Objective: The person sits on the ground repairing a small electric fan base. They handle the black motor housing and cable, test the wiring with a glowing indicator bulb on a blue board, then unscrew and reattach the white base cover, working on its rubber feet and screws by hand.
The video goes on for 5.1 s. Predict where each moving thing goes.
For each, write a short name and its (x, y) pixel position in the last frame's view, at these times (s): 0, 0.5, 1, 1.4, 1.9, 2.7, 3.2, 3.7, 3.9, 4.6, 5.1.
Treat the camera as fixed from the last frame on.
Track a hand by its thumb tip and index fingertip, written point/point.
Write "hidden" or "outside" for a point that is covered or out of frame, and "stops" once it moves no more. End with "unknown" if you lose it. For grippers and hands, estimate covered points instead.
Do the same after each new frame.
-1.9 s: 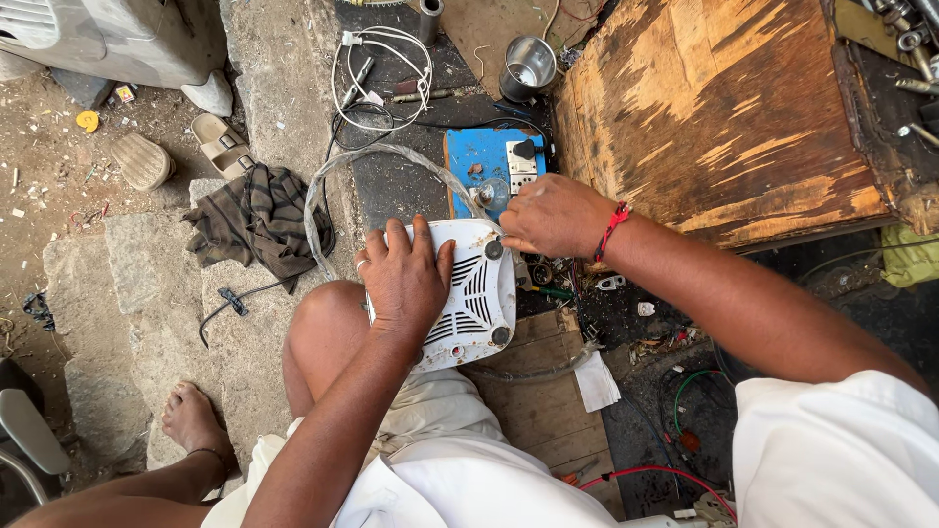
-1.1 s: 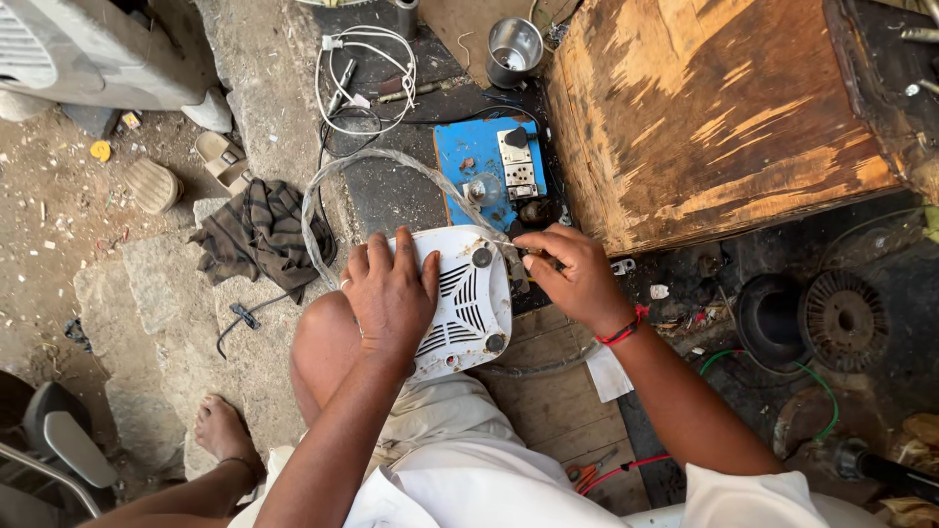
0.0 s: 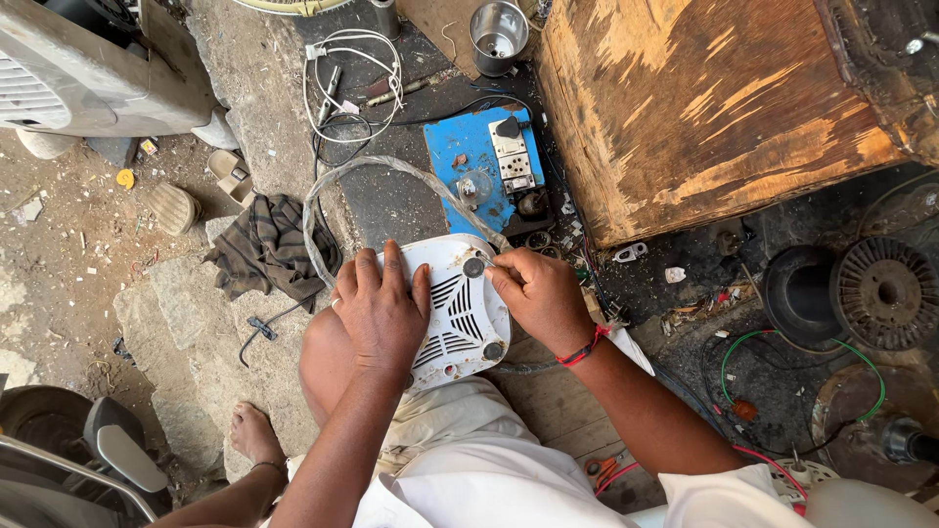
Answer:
small thin screwdriver: (496, 265) (497, 268) (500, 248) (498, 244) (500, 240) (503, 237) (502, 235) (514, 241) (517, 253) (494, 257) (499, 259)
left hand: (424, 270)/(388, 242) (427, 271)/(392, 243) (431, 266)/(395, 239) (436, 261)/(398, 235) (442, 259)/(403, 233) (441, 257)/(401, 231) (448, 260)/(407, 233) (436, 261)/(397, 236) (430, 268)/(393, 243) (428, 277)/(392, 250) (435, 276)/(399, 249)
right hand: (490, 271)/(497, 265) (486, 275)/(497, 270) (491, 254)/(498, 249) (489, 250)/(500, 247) (493, 246)/(529, 254) (502, 249)/(530, 243) (516, 234)/(523, 231) (517, 244)/(527, 239) (516, 255)/(518, 252) (491, 262)/(505, 266) (494, 260)/(507, 262)

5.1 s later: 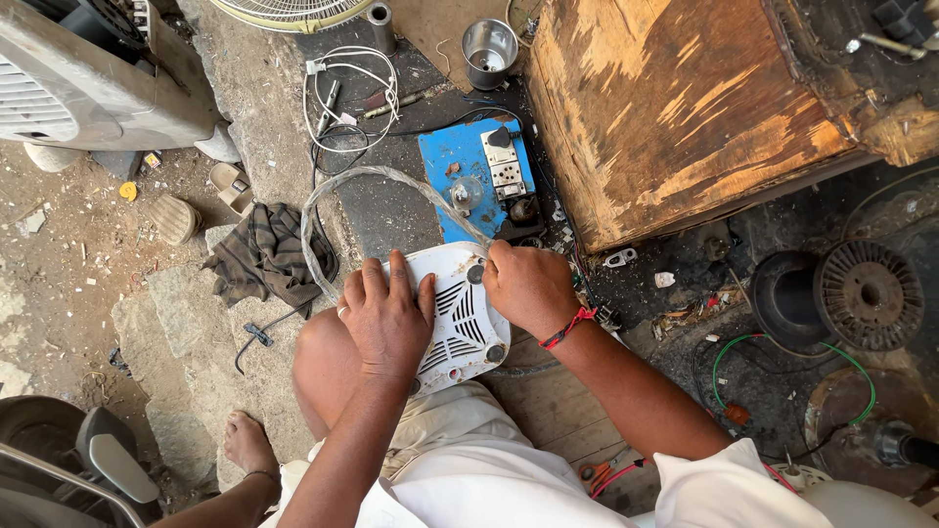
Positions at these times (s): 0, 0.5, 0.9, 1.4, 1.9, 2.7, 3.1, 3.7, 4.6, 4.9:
small thin screwdriver: (491, 261) (495, 263) (492, 264) hidden hidden hidden (491, 246) (489, 247) (501, 248) (500, 245)
left hand: (429, 278)/(393, 252) (429, 278)/(392, 251) (428, 279)/(389, 252) (431, 280)/(392, 253) (434, 278)/(396, 251) (437, 275)/(398, 249) (441, 274)/(402, 248) (447, 272)/(409, 247) (436, 269)/(398, 246) (432, 270)/(394, 246)
right hand: (486, 262)/(499, 264) (490, 263)/(500, 262) (492, 268)/(502, 268) (489, 267)/(501, 269) (493, 262)/(502, 264) (495, 255)/(505, 256) (503, 263)/(514, 260) (503, 253)/(513, 245) (492, 260)/(491, 243) (492, 256)/(502, 240)

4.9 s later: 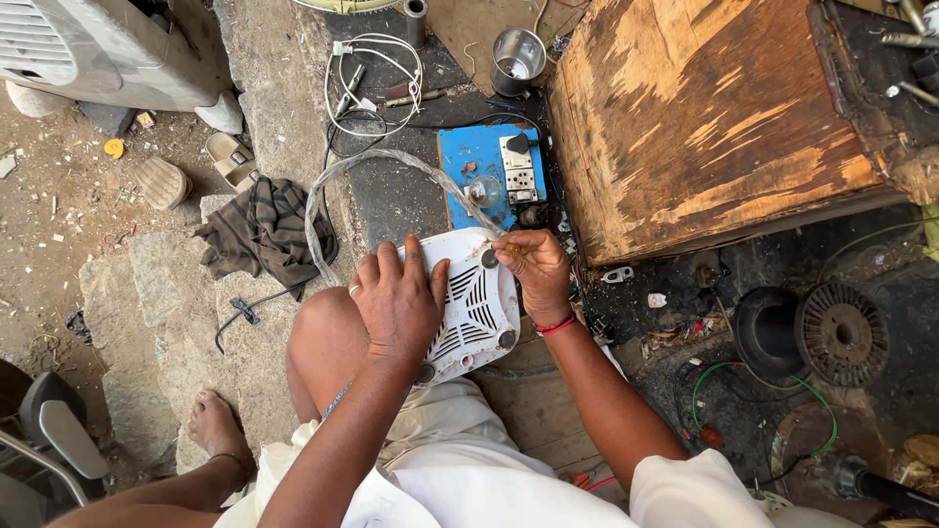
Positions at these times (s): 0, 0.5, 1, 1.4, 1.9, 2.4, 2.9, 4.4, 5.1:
right hand: (502, 257)/(513, 244) (504, 253)/(516, 239) (499, 257)/(501, 236) (517, 262)/(515, 244) (512, 262)/(514, 246) (506, 259)/(511, 243) (513, 246)/(513, 237) (521, 271)/(526, 267) (505, 266)/(506, 252)

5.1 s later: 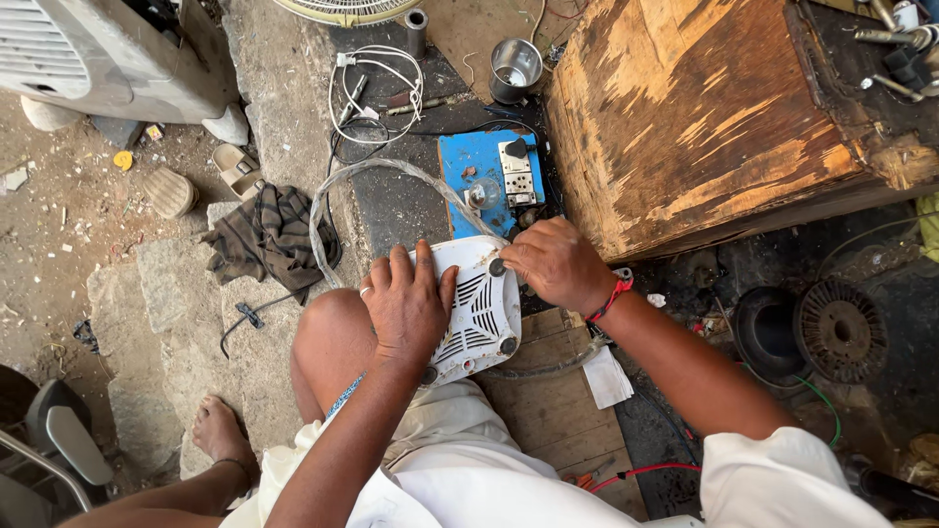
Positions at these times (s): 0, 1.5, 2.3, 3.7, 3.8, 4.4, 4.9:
black motor housing with white vented base: (458, 309) (457, 307) (428, 279) (408, 261) stops
small thin screwdriver: (500, 254) (507, 254) (531, 335) hidden hidden hidden hidden
left hand: (452, 270)/(418, 242) (448, 269)/(413, 240) (411, 226)/(383, 206) (396, 316)/(339, 284) (404, 316)/(346, 281) (410, 325)/(358, 287) (410, 324)/(358, 287)
right hand: (504, 266)/(505, 252) (528, 264)/(512, 253) (530, 330)/(530, 319) (441, 330)/(436, 305) stops

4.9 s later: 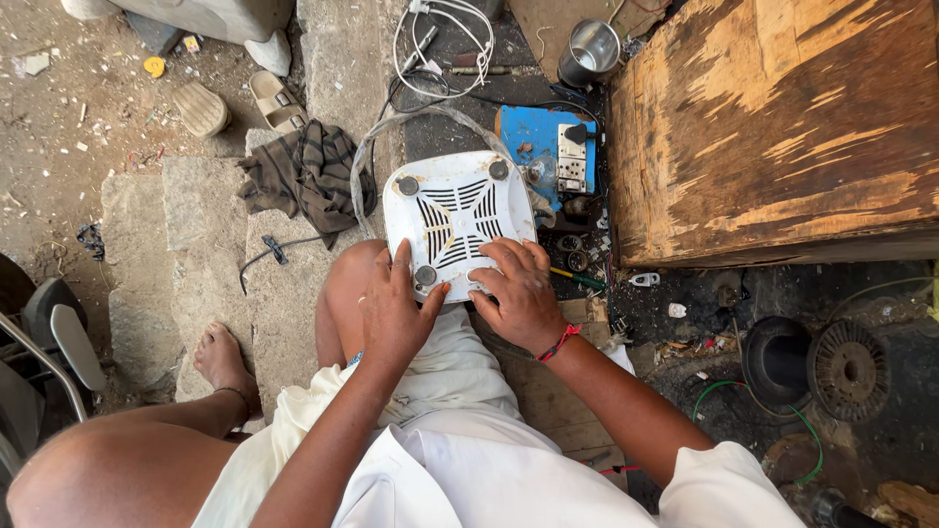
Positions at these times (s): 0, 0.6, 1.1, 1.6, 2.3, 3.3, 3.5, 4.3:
black motor housing with white vented base: (459, 226) (463, 224) (468, 225) (479, 240) (505, 278) (492, 274) (487, 271) (491, 253)
left hand: (445, 288)/(400, 243) (419, 253)/(378, 227) (421, 206)/(380, 170) (433, 222)/(411, 186) (463, 279)/(437, 233) (462, 275)/(419, 222) (459, 272)/(411, 218) (440, 238)/(407, 197)
right hand: (475, 293)/(476, 271) (526, 238)/(547, 211) (523, 246)/(540, 223) (537, 267)/(545, 237) (560, 296)/(559, 260) (549, 311)/(549, 297) (552, 296)/(549, 263) (527, 306)/(536, 253)

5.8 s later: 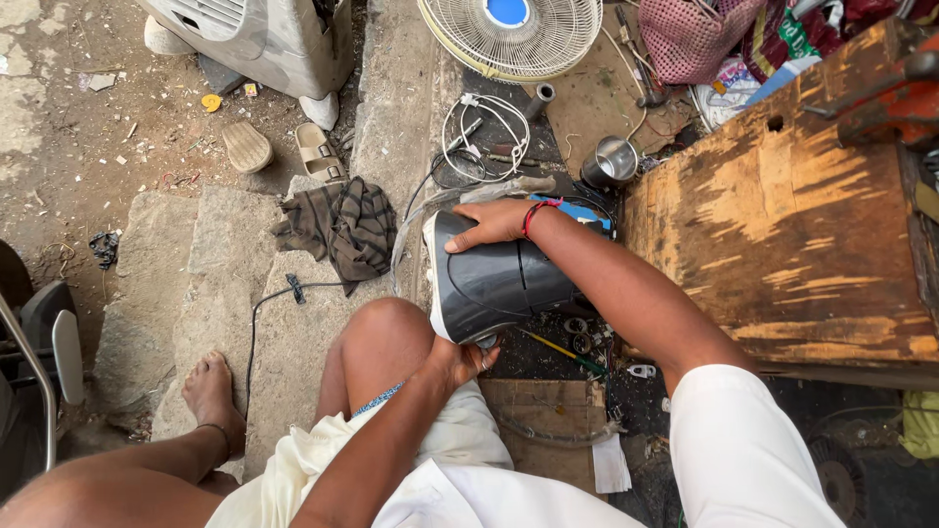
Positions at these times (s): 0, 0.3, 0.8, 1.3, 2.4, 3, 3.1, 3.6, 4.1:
black motor housing with white vented base: (499, 274) (495, 265) (489, 265) (477, 275) (463, 270) (462, 282) (461, 280) (476, 289) (486, 293)
left hand: (470, 300)/(494, 308) (477, 294)/(508, 308) (473, 299)/(502, 312) (425, 310)/(416, 302) (414, 254)/(399, 260) (412, 256)/(400, 280) (412, 257)/(393, 278) (434, 250)/(420, 258) (459, 281)/(447, 255)
right hand: (442, 253)/(450, 207) (437, 245)/(450, 210) (435, 251)/(451, 217) (423, 261)/(441, 230) (486, 264)/(534, 210) (461, 304)/(508, 237) (461, 308)/(509, 238) (462, 303)/(528, 255) (500, 297)/(525, 264)

